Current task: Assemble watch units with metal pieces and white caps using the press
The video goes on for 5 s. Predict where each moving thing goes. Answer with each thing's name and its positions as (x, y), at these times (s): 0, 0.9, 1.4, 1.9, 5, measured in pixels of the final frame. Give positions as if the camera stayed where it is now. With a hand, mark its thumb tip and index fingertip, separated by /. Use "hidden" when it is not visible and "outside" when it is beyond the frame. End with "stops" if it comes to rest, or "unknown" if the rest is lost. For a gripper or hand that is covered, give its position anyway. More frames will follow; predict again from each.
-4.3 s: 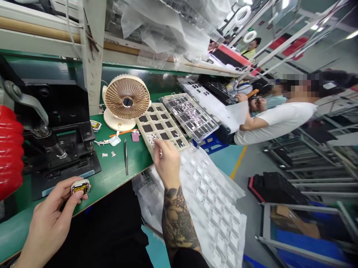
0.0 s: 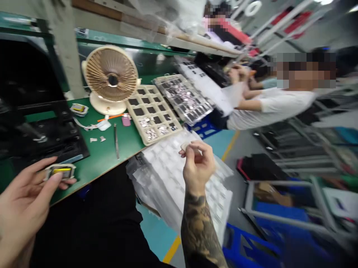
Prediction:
smartwatch case unit: hidden (62, 167) (51, 163) (41, 183) outside
press lever with red handle: outside outside (69, 91) (94, 93) (94, 93)
white watch back cap: (189, 147) (60, 163) (50, 162) (41, 182) outside
right hand: (188, 147)/(188, 141) (72, 163)/(67, 163) (10, 69)/(52, 74) (62, 137)/(33, 119) unknown

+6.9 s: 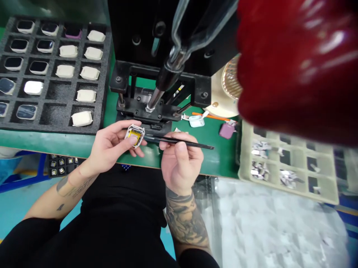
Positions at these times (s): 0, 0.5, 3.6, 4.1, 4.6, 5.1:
smartwatch case unit: (134, 136) (131, 134) hidden (124, 145) stops
black tweezers: (179, 141) (176, 138) hidden hidden (193, 132) (193, 132)
left hand: (138, 138)/(142, 124) (137, 136)/(139, 123) (86, 148)/(86, 143) unknown

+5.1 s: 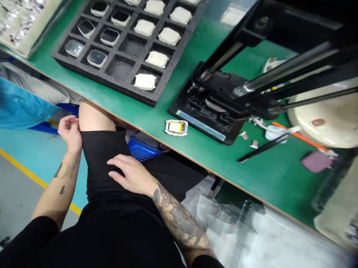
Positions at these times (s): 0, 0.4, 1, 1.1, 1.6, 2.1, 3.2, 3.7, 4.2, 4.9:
smartwatch case unit: (176, 128) (176, 128) (176, 128) (176, 128) (180, 129) (212, 133) (224, 122) (208, 146) (203, 150) hidden
black tweezers: (263, 148) (263, 148) (263, 148) (263, 148) (263, 152) (335, 188) (298, 179) hidden (283, 166) (283, 166)
left hand: (77, 124)/(74, 118) (79, 124)/(77, 122) (122, 94)/(131, 86) (133, 73)/(142, 72) (183, 133)/(180, 126) (210, 137)/(220, 134) (235, 115)/(227, 117) (220, 150)/(209, 137) (211, 153)/(208, 142) (230, 142)/(220, 134)
right hand: (110, 172)/(107, 163) (113, 164)/(111, 156) (139, 173)/(141, 177) (193, 171)/(190, 176) (265, 150)/(285, 140) (333, 192)/(356, 178) (273, 167)/(274, 163) unknown

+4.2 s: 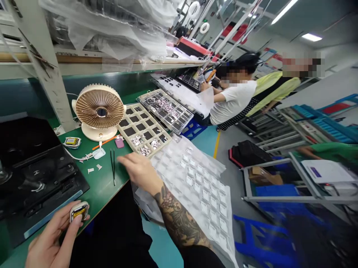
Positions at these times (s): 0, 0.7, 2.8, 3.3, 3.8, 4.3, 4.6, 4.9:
smartwatch case unit: (79, 212) hidden hidden (69, 201) (58, 205) (59, 211) (63, 215) (49, 216)
white watch back cap: hidden hidden (185, 163) (113, 178) (62, 201) (55, 210) (59, 215) (45, 217)
left hand: (80, 213)/(78, 201) (71, 207)/(70, 199) unknown
right hand: (128, 161)/(119, 158) (127, 157)/(126, 152) (183, 161)/(185, 164) (115, 184)/(114, 175) (74, 201)/(62, 197) (71, 202)/(62, 201) (70, 210)/(65, 207) (60, 216)/(53, 204)

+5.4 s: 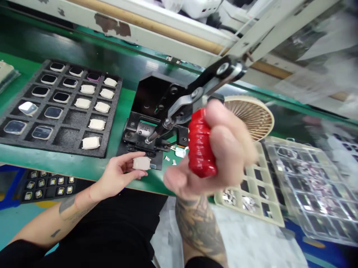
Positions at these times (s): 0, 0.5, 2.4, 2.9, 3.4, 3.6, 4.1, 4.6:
smartwatch case unit: (142, 164) (130, 176) (76, 116) stops
smartwatch case unit: (41, 132) (41, 132) (41, 132) (81, 145) (120, 157) (136, 162) stops
black tweezers: hidden hidden hidden hidden hidden (185, 183) (164, 176) (162, 180)
white watch back cap: (142, 163) (130, 175) (76, 116) stops
left hand: (147, 174)/(146, 156) (134, 183)/(136, 168) (80, 121)/(83, 114) unknown

